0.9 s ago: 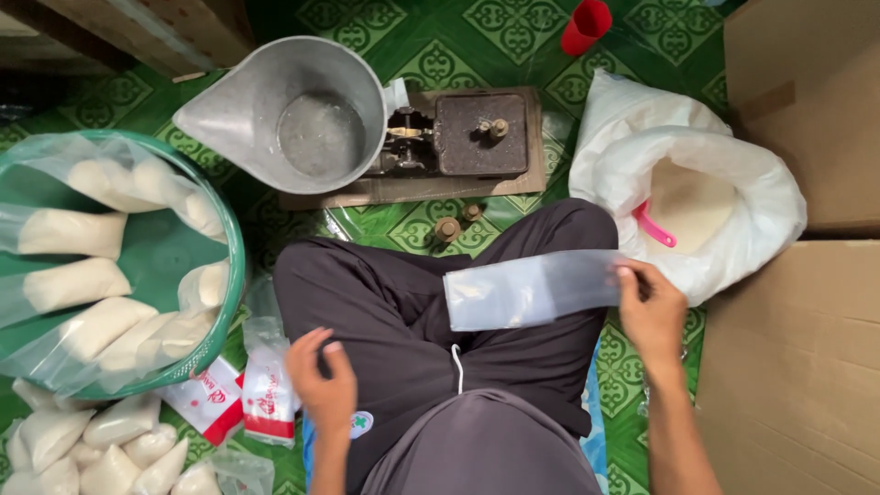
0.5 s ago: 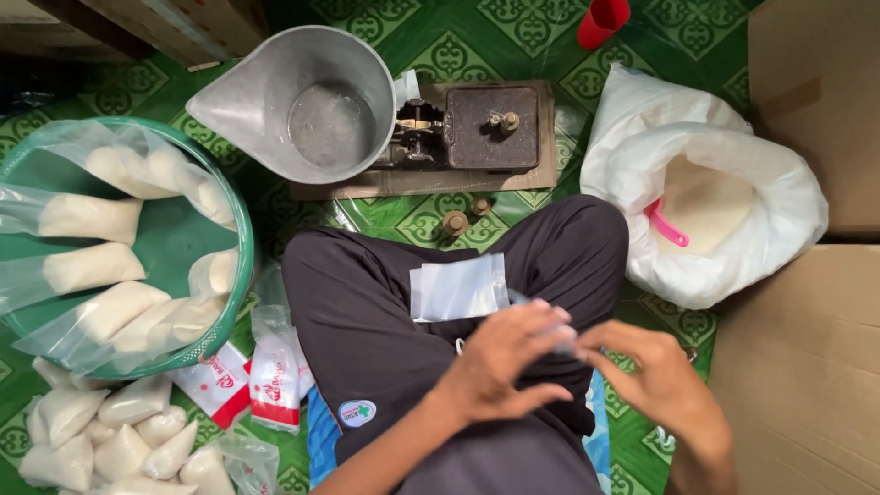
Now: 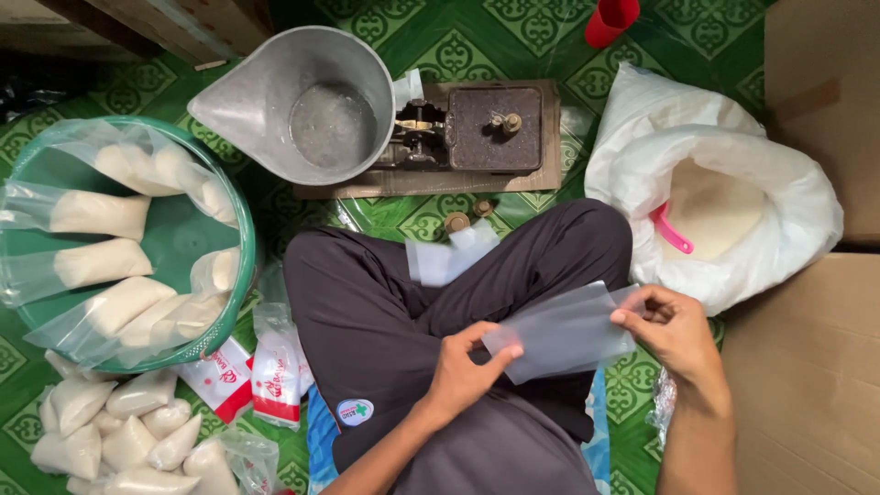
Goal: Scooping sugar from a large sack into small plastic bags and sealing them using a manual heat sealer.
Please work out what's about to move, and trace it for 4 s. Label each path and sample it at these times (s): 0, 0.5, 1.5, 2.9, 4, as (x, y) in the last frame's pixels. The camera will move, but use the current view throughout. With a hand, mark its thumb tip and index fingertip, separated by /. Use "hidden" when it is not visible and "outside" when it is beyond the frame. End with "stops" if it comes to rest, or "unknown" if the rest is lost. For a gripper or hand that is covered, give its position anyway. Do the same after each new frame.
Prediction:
clear plastic bag: (571, 331) (563, 288) (583, 278) (596, 276) (601, 192)
clear plastic bag: (550, 334) (475, 283) (432, 304) stops
pink plastic scoop: (670, 228) (670, 228) (670, 228) (767, 204) (707, 208)
left hand: (517, 353)/(511, 338) (461, 311)/(453, 292) (542, 308)/(540, 294) (589, 308)/(608, 302) (612, 208)/(618, 200)
right hand: (616, 319)/(622, 313) (622, 271)/(624, 274) (630, 252)/(644, 236) (761, 229)/(766, 214) (722, 264)/(720, 247)

